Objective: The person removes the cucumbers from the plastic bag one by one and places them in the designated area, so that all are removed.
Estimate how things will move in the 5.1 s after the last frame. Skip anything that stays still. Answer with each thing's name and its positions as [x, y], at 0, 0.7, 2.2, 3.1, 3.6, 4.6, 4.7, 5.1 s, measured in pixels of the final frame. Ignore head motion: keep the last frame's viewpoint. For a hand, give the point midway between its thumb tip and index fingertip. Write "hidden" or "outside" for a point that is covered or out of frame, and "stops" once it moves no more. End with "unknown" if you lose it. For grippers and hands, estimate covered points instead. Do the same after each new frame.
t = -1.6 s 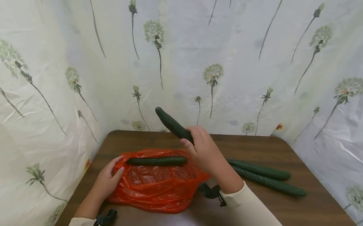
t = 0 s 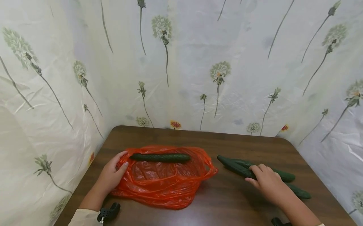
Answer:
long dark green cucumber: [251, 175] [263, 186] [267, 188] stops
right hand: [251, 174] [261, 183] [248, 172] [214, 153] [192, 149] [165, 153] stops

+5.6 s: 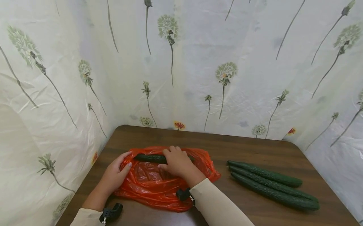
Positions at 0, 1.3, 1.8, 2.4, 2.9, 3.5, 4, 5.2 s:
long dark green cucumber: [164, 159] [165, 161] [169, 160] [170, 159] [166, 158] [168, 153] [177, 152] [201, 154]
right hand: [168, 158] [170, 159] [174, 159] [176, 158] [174, 157] [175, 153] [184, 153] [206, 154]

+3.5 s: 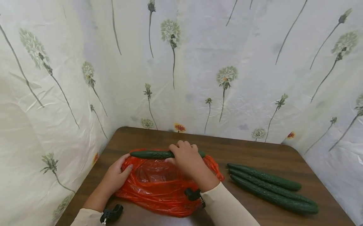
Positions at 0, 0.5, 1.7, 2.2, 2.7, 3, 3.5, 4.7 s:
long dark green cucumber: [168, 155] [177, 154] [201, 156] [209, 158] [216, 163] [222, 167] [231, 174] [251, 188]
right hand: [176, 155] [184, 155] [206, 156] [213, 158] [221, 163] [225, 166] [235, 175] [253, 187]

